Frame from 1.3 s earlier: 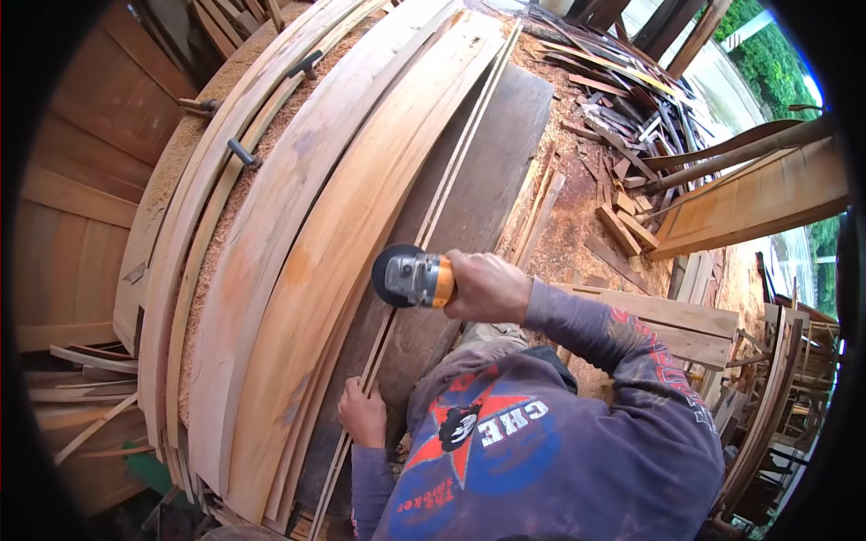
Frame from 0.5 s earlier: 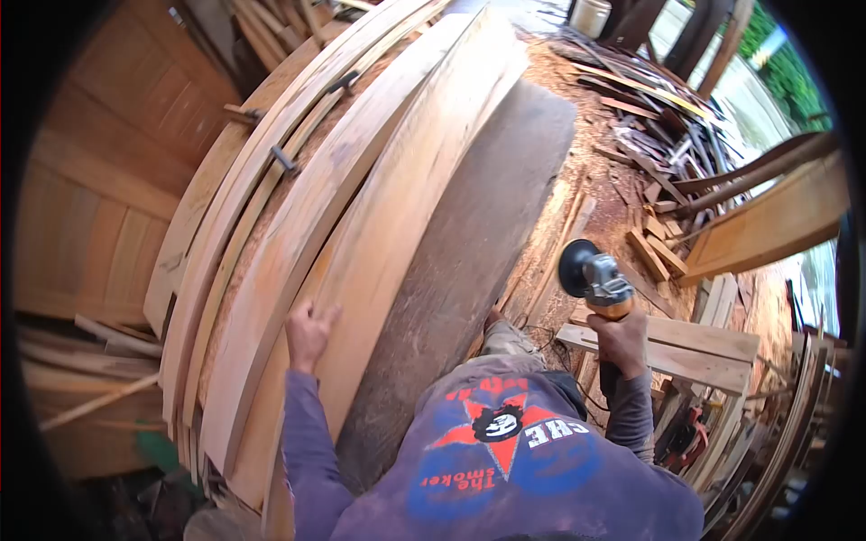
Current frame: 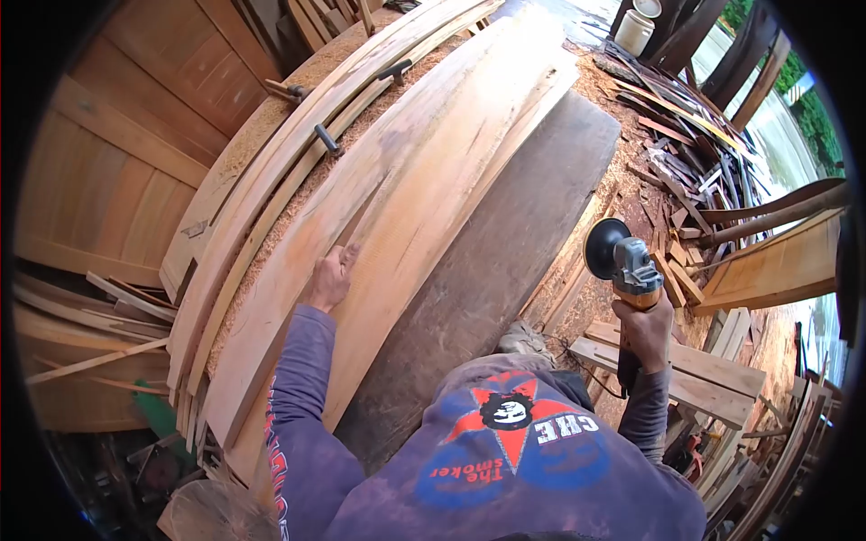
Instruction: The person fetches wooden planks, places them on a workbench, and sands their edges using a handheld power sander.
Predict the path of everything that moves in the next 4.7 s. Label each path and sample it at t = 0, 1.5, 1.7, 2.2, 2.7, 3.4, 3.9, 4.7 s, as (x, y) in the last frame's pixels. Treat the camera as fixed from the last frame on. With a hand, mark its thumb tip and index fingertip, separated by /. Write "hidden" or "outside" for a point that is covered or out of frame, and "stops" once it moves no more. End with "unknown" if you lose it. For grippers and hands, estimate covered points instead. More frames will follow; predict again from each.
orange and grey disc sander: (636, 281) (650, 445) (642, 502) outside outside outside hidden hidden
long orange-tinted wooden plank: (413, 216) (547, 199) stops
left hand: (357, 246)/(346, 254) (378, 288)/(370, 251) (450, 306)/(451, 274) (596, 528)/(607, 529) outside outside (642, 540)/outside outside
right hand: (617, 304)/(631, 286) (637, 454)/(651, 448) (631, 504)/(641, 502) outside outside outside unknown

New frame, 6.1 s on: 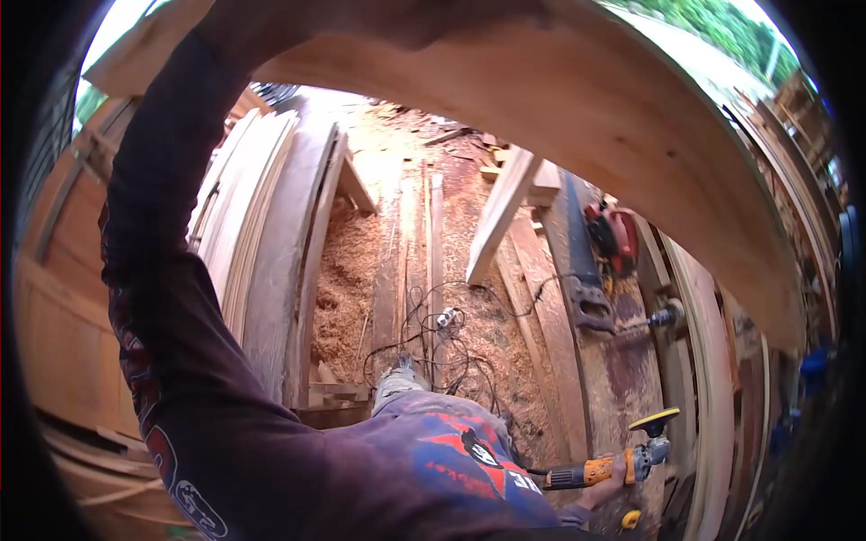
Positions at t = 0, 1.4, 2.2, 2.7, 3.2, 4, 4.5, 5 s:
orange and grey disc sander: (625, 464) (404, 184) (261, 156) (266, 145) (291, 97) (301, 82) (279, 124) (242, 213)
long pale plank with tapered end: (528, 88) (230, 245) (313, 267) (329, 243) (346, 216) (349, 217) (338, 259) (314, 326)
left hand: (471, 14)/outside (208, 226)/(200, 231) (257, 247)/(249, 249) (255, 255)/(251, 252) (258, 267)/(254, 262) (256, 263)/(250, 258) (261, 261)/(254, 257) (234, 356)/(232, 353)
right hand: (621, 458)/(622, 453) (395, 190)/(402, 185) (265, 157)/(265, 158) (269, 146)/(271, 143) (293, 101)/(296, 100) (301, 87)/(306, 85) (284, 125)/(284, 126) (241, 200)/(240, 202)

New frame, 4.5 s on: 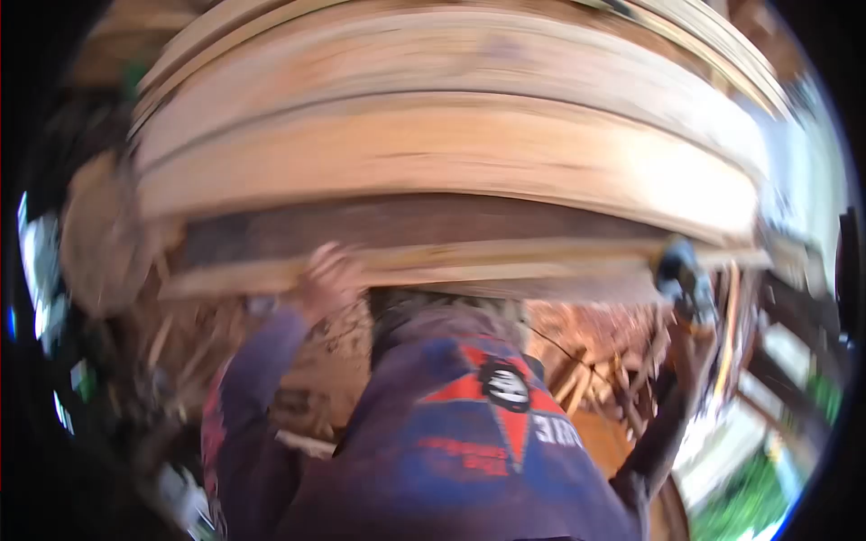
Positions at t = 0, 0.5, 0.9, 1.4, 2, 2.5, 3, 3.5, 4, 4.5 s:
orange and grey disc sander: (690, 298) (382, 328) (259, 320) (473, 341) (326, 320) (197, 318) (165, 313) (155, 310) (174, 313) (273, 314)
long pale plank with tapered end: (453, 262) (252, 298) (261, 284) (315, 276) (274, 283) (196, 295) (192, 289) (198, 288) (205, 287) (279, 279)
left hand: (352, 283)/(358, 266) (220, 291)/(222, 283) (196, 293)/(195, 287) (201, 296)/(199, 286) (199, 297)/(198, 287) (176, 298)/(164, 289) (189, 287)/(180, 282) stops
right hand: (672, 320)/(678, 306) (390, 360)/(399, 339) (260, 343)/(270, 323) (450, 359)/(475, 352) (315, 344)/(332, 331) (196, 337)/(202, 322) (166, 330)/(167, 308) (157, 322)/(152, 303) (175, 329)/(174, 310) (267, 333)/(283, 326)

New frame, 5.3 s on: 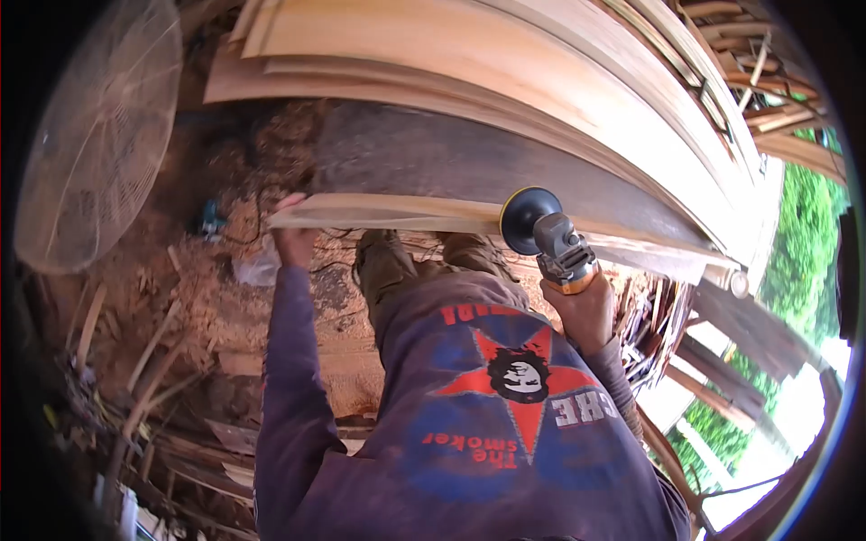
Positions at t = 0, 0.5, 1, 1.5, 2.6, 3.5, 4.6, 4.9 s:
orange and grey disc sander: (563, 257) (401, 244) (354, 253) (620, 284) (582, 255) (637, 285) (693, 283) (675, 289)
long pale plank with tapered end: (480, 219) (377, 200) (478, 216) (525, 226) (483, 218) (555, 229) (594, 231) (638, 242)
left hand: (310, 214)/(302, 198) (316, 208)/(302, 195) (319, 211)/(306, 195) (301, 208)/(289, 196) (311, 208)/(293, 202) (308, 207)/(287, 196) (293, 205)/(279, 197) (441, 281)/(432, 278)
right hand: (543, 282)/(565, 263) (392, 279)/(419, 237) (378, 286)/(395, 242) (608, 304)/(623, 294) (559, 276)/(577, 264) (623, 301)/(631, 295) (683, 293)/(684, 289) (666, 300)/(669, 292)

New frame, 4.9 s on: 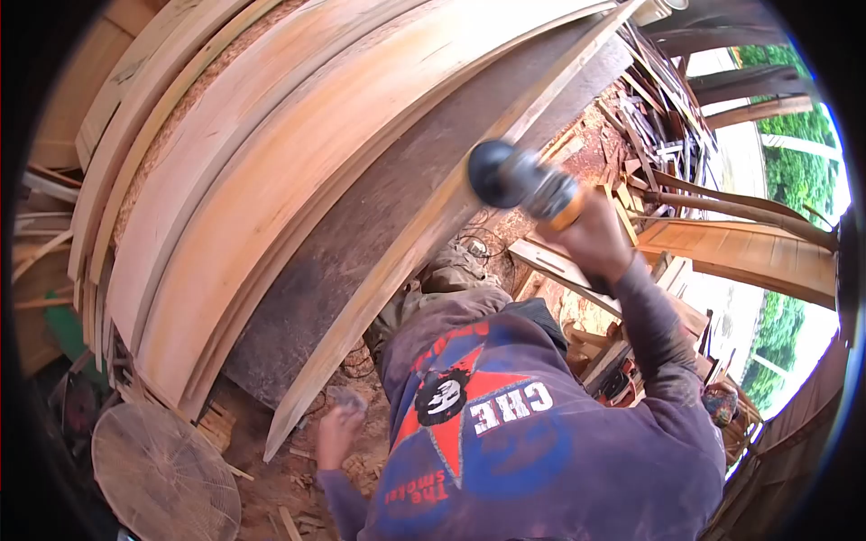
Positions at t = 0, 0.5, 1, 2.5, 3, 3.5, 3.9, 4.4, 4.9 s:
orange and grey disc sander: (544, 192) (578, 145) (638, 55) (652, 29) (665, 14) (666, 7) (665, 1) (652, 13) (663, 3)
long pale plank with tapered end: (426, 230) (472, 179) (509, 139) (576, 54) (580, 54) (578, 56) (576, 55) (569, 56) (577, 52)
left hand: (352, 412)/(349, 412) (379, 297)/(371, 282) (376, 294)/(370, 281) (563, 85)/(550, 72) (555, 88)/(546, 75) (550, 94)/(541, 77) (552, 94)/(544, 76) (551, 91)/(544, 76) (554, 86)/(548, 71)
right hand: (540, 228)/(542, 204) (581, 165)/(587, 148) (639, 70)/(636, 61) (659, 40)/(656, 36) (665, 22)/(664, 20) (665, 13)/(665, 14) (663, 9)/(663, 9) (660, 21)/(658, 18) (664, 12)/(663, 11)

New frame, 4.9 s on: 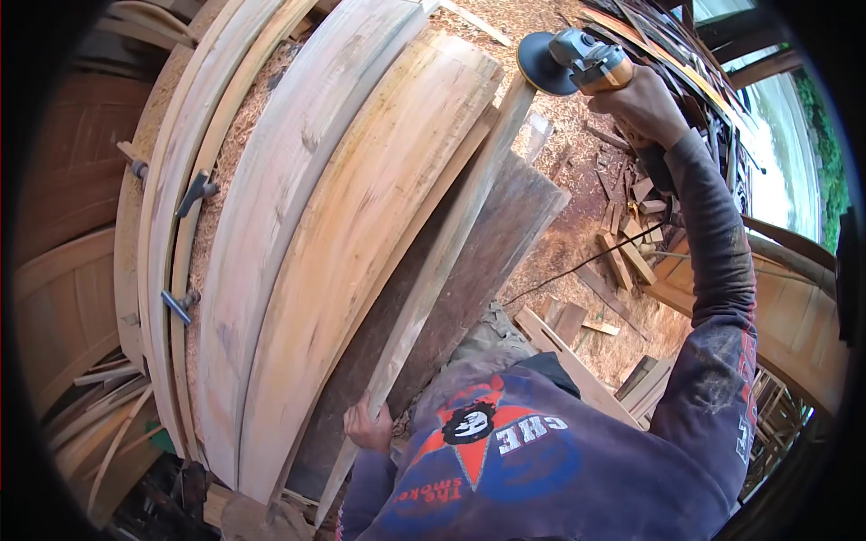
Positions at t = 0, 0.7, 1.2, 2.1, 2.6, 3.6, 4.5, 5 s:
orange and grey disc sander: (595, 66) (394, 423) (348, 485) (382, 442) (338, 508) (355, 502) (328, 515) (321, 532)
long pale plank with tapered end: (440, 264) (372, 404) (351, 452) (349, 448) (339, 476) (341, 471) (326, 496) (321, 512)
left hand: (378, 402)/(367, 392) (350, 466)/(340, 460) (334, 489)/(327, 486) (332, 495)/(324, 490) (322, 518)/(314, 516) (321, 516)/(314, 512) (318, 520)/(312, 518) (322, 513)/(315, 514)
right hand: (595, 106)/(599, 88) (404, 441)/(402, 424) (361, 496)/(360, 486) (393, 455)/(396, 441) (347, 516)/(344, 508) (364, 509)/(363, 501) (339, 523)/(336, 516) (329, 538)/(320, 531)

